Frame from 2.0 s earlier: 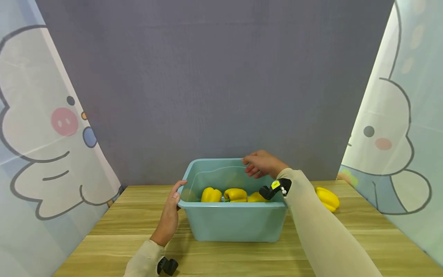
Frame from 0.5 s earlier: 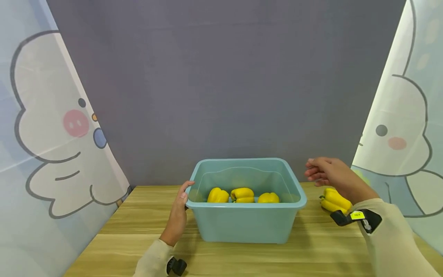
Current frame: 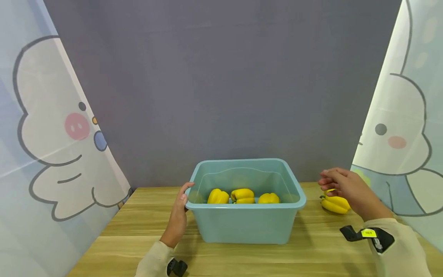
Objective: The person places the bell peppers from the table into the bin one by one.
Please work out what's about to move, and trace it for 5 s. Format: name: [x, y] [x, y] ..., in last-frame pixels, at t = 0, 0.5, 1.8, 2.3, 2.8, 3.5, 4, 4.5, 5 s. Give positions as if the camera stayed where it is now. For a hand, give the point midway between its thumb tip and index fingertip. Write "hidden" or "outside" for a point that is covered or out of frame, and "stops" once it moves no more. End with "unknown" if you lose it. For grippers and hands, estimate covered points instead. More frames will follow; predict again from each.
right hand: [326, 176] [336, 179] [351, 193] [354, 195] [357, 197] [347, 196] [344, 197] [343, 199] [344, 200]

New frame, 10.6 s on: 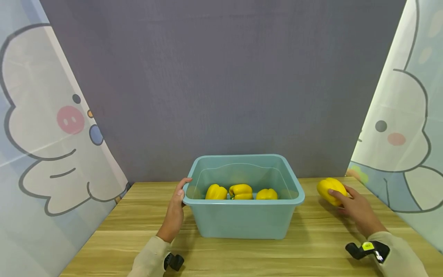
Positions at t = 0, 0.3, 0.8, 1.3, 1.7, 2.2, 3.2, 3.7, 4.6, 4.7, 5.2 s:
yellow bell pepper: [332, 191] [329, 188] [325, 184] [323, 178] [320, 174] [318, 172] [306, 164] [301, 157] [284, 152] [281, 153] [271, 147]
right hand: [342, 191] [338, 187] [333, 182] [331, 178] [329, 175] [326, 174] [315, 164] [309, 156] [290, 149] [287, 148] [276, 142]

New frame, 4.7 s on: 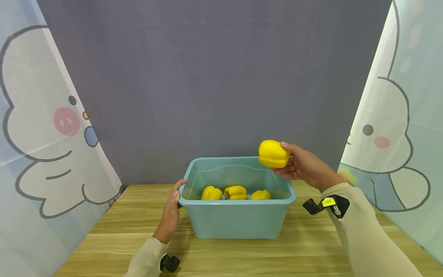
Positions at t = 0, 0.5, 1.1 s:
yellow bell pepper: [274, 154] [265, 148] hidden
right hand: [280, 149] [269, 144] unknown

